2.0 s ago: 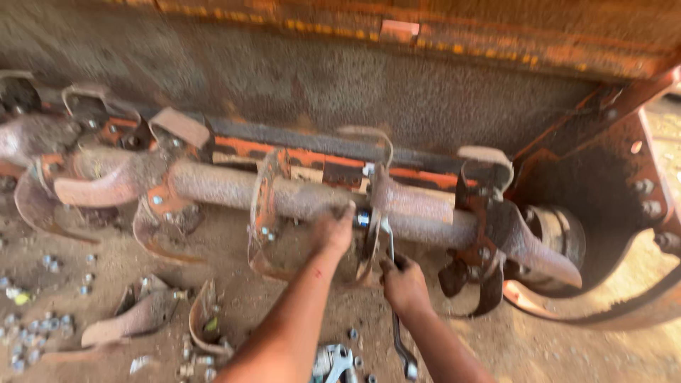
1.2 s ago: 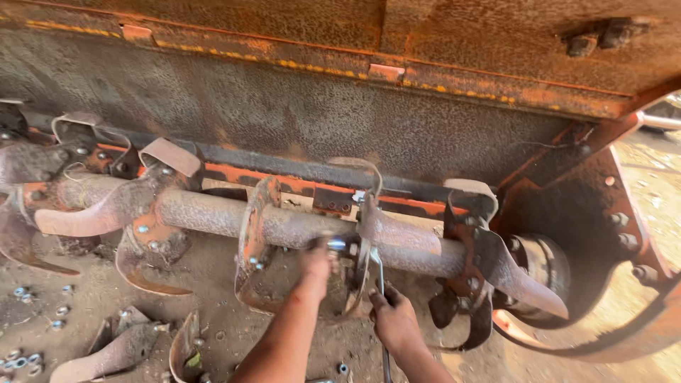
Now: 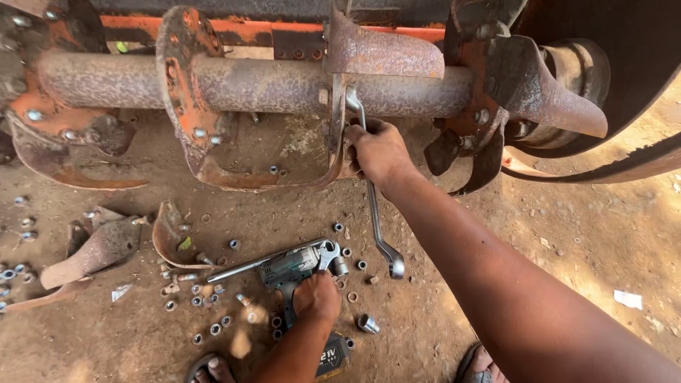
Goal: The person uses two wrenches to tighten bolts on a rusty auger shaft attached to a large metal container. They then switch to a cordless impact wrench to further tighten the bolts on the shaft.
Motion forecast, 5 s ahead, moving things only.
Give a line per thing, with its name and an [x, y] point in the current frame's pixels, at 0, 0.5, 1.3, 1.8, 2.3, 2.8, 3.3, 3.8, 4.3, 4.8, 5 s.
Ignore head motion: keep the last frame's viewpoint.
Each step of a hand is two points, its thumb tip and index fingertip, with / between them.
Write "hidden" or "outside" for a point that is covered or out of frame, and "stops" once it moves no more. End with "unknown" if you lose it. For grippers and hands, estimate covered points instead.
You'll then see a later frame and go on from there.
long offset ring wrench: [371, 191] [376, 181] [366, 192] [358, 185] [361, 175] [362, 180] [363, 181] [358, 184] [361, 189] [363, 196] [405, 190]
silver open-end wrench: [323, 266] [322, 264] [352, 233] [270, 145] [270, 129] [300, 144] [295, 119] [283, 167] [294, 179] [294, 191] [283, 178]
rusty auger shaft with curved blades: [255, 85] [255, 85] [255, 85] [255, 85] [255, 85] [255, 85] [255, 85] [255, 85] [239, 82] [186, 75] [186, 75]
left hand: [328, 281]/[325, 287] [314, 276]/[314, 282] [337, 228]/[337, 227] [288, 155]/[288, 147] [292, 119]/[297, 132] [318, 114]/[320, 123] [315, 114]/[312, 101] [312, 114]/[315, 128] [323, 124]/[317, 147] [323, 135]/[318, 149] [314, 135]/[311, 148]
right hand: [353, 130]/[347, 136] [354, 122]/[350, 132] [352, 144]/[354, 143] [348, 160]/[359, 141] [350, 153]/[356, 142] [349, 149]/[353, 140] [352, 149]/[350, 143] [348, 157]/[360, 140] [352, 211]/[356, 203] [358, 214]/[358, 214] [385, 206]/[386, 206]

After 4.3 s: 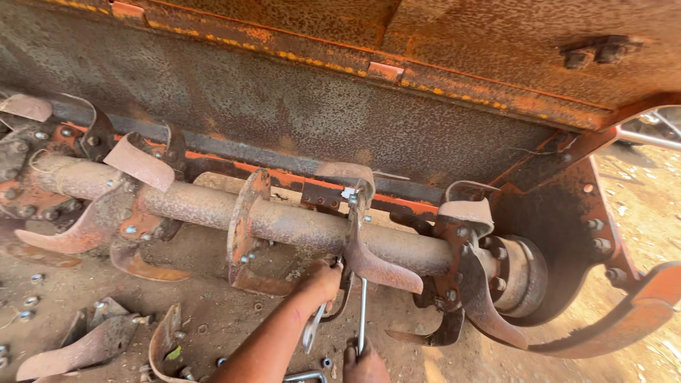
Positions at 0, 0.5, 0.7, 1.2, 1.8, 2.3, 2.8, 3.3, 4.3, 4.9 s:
long offset ring wrench: [362, 324] [360, 332] [397, 333] [345, 368] [319, 373] stops
silver open-end wrench: [320, 309] [319, 317] [316, 305] [301, 316] [350, 284] [325, 263] [315, 262] [325, 248] [321, 267] [321, 280]
left hand: [341, 265]/[333, 282] [340, 273]/[332, 284] [334, 273]/[328, 281] [320, 273]/[318, 271] [333, 252]/[344, 263] [327, 264]/[339, 273] [343, 261]/[342, 262] [329, 252]/[335, 257] [336, 248]/[348, 249] [330, 248]/[346, 251]
right hand: [349, 345]/[353, 338] [352, 350]/[352, 349] [378, 345]/[378, 346] [351, 354]/[357, 351] [333, 269]/[341, 257] [316, 264]/[343, 271] [320, 275]/[337, 267] [325, 255]/[343, 258] [316, 263]/[329, 257] [317, 280]/[329, 268]

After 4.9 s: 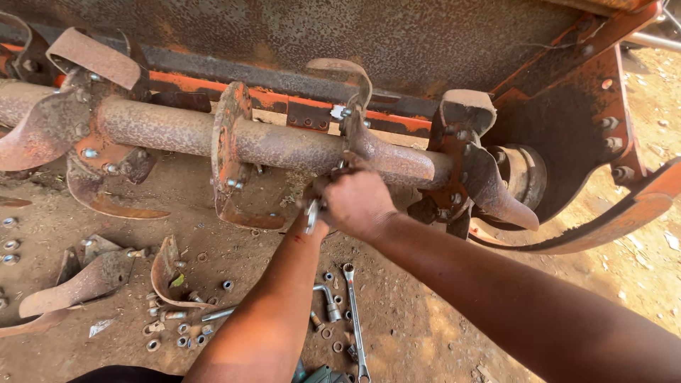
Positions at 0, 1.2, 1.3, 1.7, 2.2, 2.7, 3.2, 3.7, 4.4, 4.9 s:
silver open-end wrench: [318, 205] [339, 130] [334, 136] [333, 127] [340, 124] [335, 206] [328, 126] [328, 195] [338, 119] [338, 165]
rusty auger shaft with curved blades: [279, 147] [265, 139] [261, 141] [258, 142] [254, 142] [258, 142] [258, 144] [259, 142] [279, 147] [271, 147]
right hand: [314, 205]/[326, 192] [308, 129]/[345, 157] [309, 140]/[352, 159] [308, 142]/[354, 154] [313, 129]/[338, 143] [318, 216]/[333, 204] [306, 123]/[327, 146] [316, 191]/[327, 178] [307, 107]/[335, 136] [310, 166]/[324, 160]

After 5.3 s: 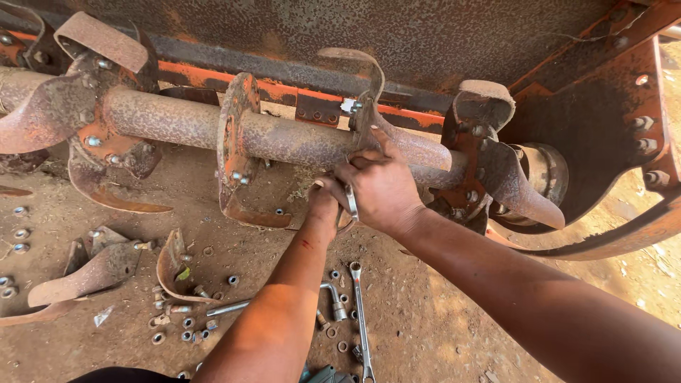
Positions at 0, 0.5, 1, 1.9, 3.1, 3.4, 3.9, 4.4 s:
silver open-end wrench: [350, 197] [352, 178] [367, 196] [341, 188] [368, 96] [343, 203] [352, 208] [341, 187]
rusty auger shaft with curved blades: [282, 140] [279, 144] [279, 143] [281, 139] [277, 142] [275, 145] [269, 142] [265, 141]
right hand: [323, 183]/[344, 176] [324, 168]/[349, 167] [331, 176]/[348, 172] [321, 176]/[341, 175] [337, 82]/[351, 102] [314, 205]/[337, 199] [330, 202]/[346, 201] [318, 175]/[337, 178]

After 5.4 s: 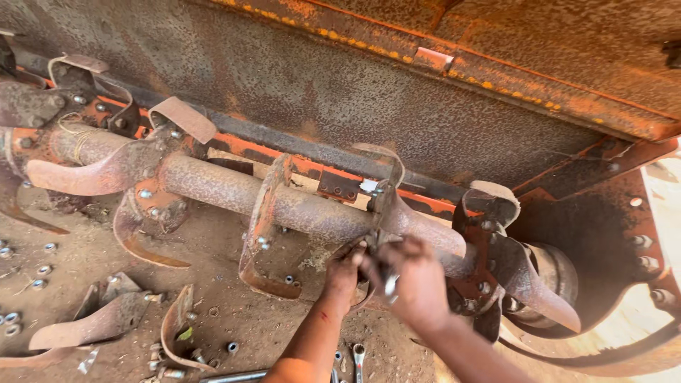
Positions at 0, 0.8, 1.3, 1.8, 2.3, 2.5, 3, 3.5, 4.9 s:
silver open-end wrench: [386, 277] [389, 192] [402, 220] [374, 250] [388, 208] [370, 256] [377, 252] [373, 267] [392, 207]
rusty auger shaft with curved blades: [306, 213] [314, 213] [315, 214] [321, 219] [322, 219] [325, 215] [323, 215] stops
left hand: [363, 248]/[367, 242] [364, 238]/[372, 248] [365, 235]/[372, 243] [371, 227]/[375, 236] [366, 231]/[369, 238] [349, 214]/[378, 221] [367, 222]/[374, 229] [368, 222]/[377, 230] [368, 234]/[369, 232]
right hand: [358, 263]/[378, 269] [364, 177]/[361, 168] [380, 220]/[384, 211] [359, 246]/[385, 259] [370, 202]/[385, 216] [362, 241]/[378, 243] [360, 247]/[381, 247] [356, 248]/[373, 249] [366, 213]/[377, 214]

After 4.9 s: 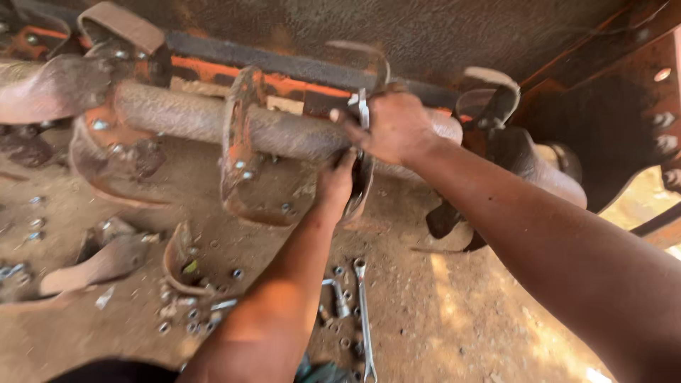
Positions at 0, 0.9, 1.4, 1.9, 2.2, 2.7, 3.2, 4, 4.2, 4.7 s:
silver open-end wrench: [363, 115] [382, 157] [356, 190] [362, 125] [352, 94] [372, 161] [357, 191] [370, 182] [375, 103] [360, 101]
right hand: [333, 124]/[349, 126] [350, 144]/[364, 152] [333, 187]/[354, 184] [335, 126]/[350, 123] [334, 82]/[351, 107] [337, 142]/[350, 145] [339, 188]/[356, 193] [350, 171]/[359, 169] [355, 96]/[368, 105] [328, 87]/[356, 116]

